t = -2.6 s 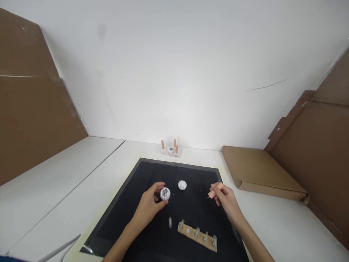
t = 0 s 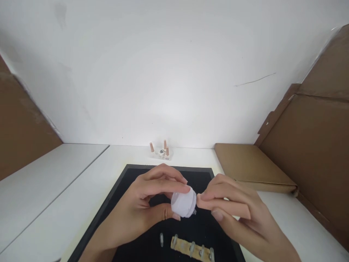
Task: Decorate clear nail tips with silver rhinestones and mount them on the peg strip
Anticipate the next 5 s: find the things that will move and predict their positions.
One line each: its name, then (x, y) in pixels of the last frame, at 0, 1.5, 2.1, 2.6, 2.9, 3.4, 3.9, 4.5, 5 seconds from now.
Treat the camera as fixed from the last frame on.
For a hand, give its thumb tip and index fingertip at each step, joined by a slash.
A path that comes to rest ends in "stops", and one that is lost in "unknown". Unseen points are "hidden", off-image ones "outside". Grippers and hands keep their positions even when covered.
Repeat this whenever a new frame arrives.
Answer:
small white jar of silver rhinestones: (184, 202) (161, 206) (151, 210) (153, 212) (153, 212) (153, 212) (153, 212) hidden hidden
nail brush with peach handle: (221, 206) (229, 185) (227, 191) (224, 198) (216, 204) (225, 215) (276, 202) (218, 183) (209, 186)
clear nail tip on a metal peg: (161, 239) (161, 239) (161, 239) (161, 239) (160, 246) (166, 200) (193, 172) (188, 177) (188, 178)
left hand: (179, 209)/(194, 193) (161, 216)/(160, 205) (147, 219)/(149, 208) (139, 251)/(144, 236) outside (159, 223)/(163, 223) (199, 194)/(201, 196) (182, 180)/(185, 185) (182, 184)/(185, 189)
right hand: (209, 205)/(197, 207) (219, 177)/(217, 195) (218, 184)/(215, 201) (214, 189)/(211, 207) (206, 194)/(204, 212) (212, 204)/(210, 224) (270, 197)/(240, 192) (216, 187)/(204, 177) (206, 191)/(196, 184)

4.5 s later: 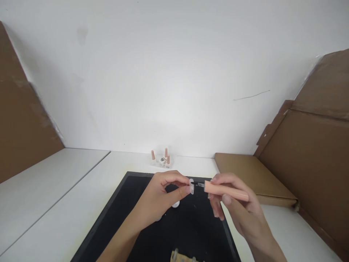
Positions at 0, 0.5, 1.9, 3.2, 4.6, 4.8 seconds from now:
nail brush with peach handle: (224, 191) (217, 193) (227, 212) (238, 215) (236, 215) (226, 210)
clear nail tip on a metal peg: (191, 186) (191, 188) (194, 192) stops
left hand: (192, 188)/(194, 192) (192, 191)/(195, 196) (190, 190)/(190, 195) stops
right hand: (223, 193)/(212, 186) (215, 197)/(206, 191) (217, 207)/(209, 202) (224, 208)/(217, 208) (224, 208)/(215, 206) (220, 208)/(209, 203)

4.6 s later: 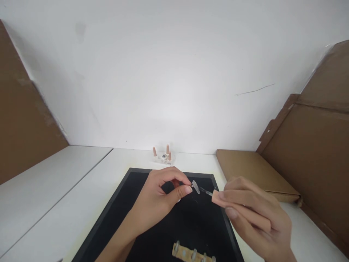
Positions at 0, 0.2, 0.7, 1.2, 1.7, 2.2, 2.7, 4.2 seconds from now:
nail brush with peach handle: (238, 209) (227, 204) (229, 206) (235, 214) (232, 205) (232, 204) (233, 205) (234, 200)
clear nail tip on a metal peg: (196, 187) (198, 188) (197, 186) (196, 187) (200, 200) (201, 200) (199, 204) (194, 197)
left hand: (191, 185)/(191, 191) (193, 185)/(192, 191) (192, 183)/(192, 189) (190, 180)/(191, 188) (193, 185)/(198, 197) (194, 186)/(199, 198) (193, 188)/(197, 201) (196, 184)/(195, 198)
right hand: (225, 202)/(216, 200) (222, 202)/(210, 197) (222, 203)/(212, 200) (223, 205)/(216, 209) (220, 193)/(218, 203) (219, 195)/(218, 204) (220, 193)/(218, 202) (224, 191)/(219, 195)

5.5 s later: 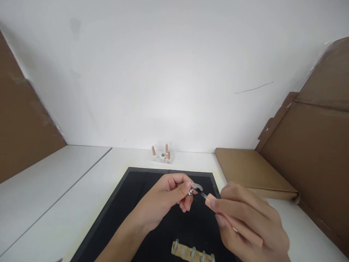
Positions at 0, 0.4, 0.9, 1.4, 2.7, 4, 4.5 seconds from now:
nail brush with peach handle: (230, 219) (224, 215) (233, 222) (238, 228) (236, 223) (243, 224) (243, 216)
clear nail tip on a metal peg: (196, 187) (197, 186) (198, 187) (197, 188) (197, 190) (193, 192) (192, 198)
left hand: (198, 180)/(192, 198) (201, 181)/(194, 195) (203, 182)/(196, 197) (202, 183)/(195, 198) (202, 184)/(195, 200) (200, 187)/(193, 201) (196, 186)/(194, 192)
right hand: (223, 205)/(210, 206) (220, 205)/(206, 205) (225, 206)/(213, 209) (228, 209)/(214, 210) (228, 207)/(216, 211) (231, 209)/(222, 214) (230, 201)/(225, 206)

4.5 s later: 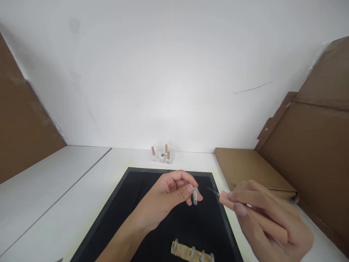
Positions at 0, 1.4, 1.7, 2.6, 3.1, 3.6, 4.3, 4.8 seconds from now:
nail brush with peach handle: (249, 213) (236, 213) (238, 210) (236, 220) (233, 215) (231, 219) (235, 210) (242, 215)
clear nail tip on a metal peg: (195, 196) (201, 181) (201, 181) (199, 179) (199, 179) (196, 178) (195, 180) (196, 182)
left hand: (200, 184)/(197, 190) (200, 186)/(194, 181) (200, 186)/(194, 181) (199, 182)/(194, 180) (198, 183)/(192, 181) (200, 182)/(189, 181) (198, 185)/(187, 182) (199, 182)/(196, 180)
right hand: (235, 198)/(230, 203) (227, 203)/(217, 203) (229, 201)/(220, 198) (225, 208)/(214, 208) (225, 203)/(213, 201) (224, 207)/(209, 205) (227, 202)/(216, 198) (229, 204)/(221, 200)

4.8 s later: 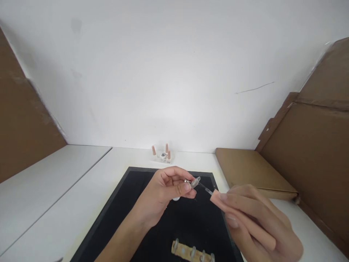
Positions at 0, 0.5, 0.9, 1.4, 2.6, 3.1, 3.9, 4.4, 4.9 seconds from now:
nail brush with peach handle: (239, 217) (240, 222) (238, 220) (231, 221) (231, 230) (236, 229) (236, 232) (240, 232) (239, 225)
left hand: (198, 183)/(195, 181) (197, 180)/(200, 179) (201, 187)/(199, 186) (205, 190)/(199, 190) (205, 191)/(192, 191) (204, 190)/(192, 189) (208, 198)/(192, 188) (205, 196)/(192, 190) (203, 195)/(192, 190)
right hand: (227, 205)/(219, 202) (228, 207)/(219, 204) (226, 205)/(218, 202) (223, 207)/(210, 204) (223, 214)/(208, 212) (226, 214)/(214, 211) (227, 215)/(213, 216) (229, 214)/(216, 214) (228, 209)/(215, 210)

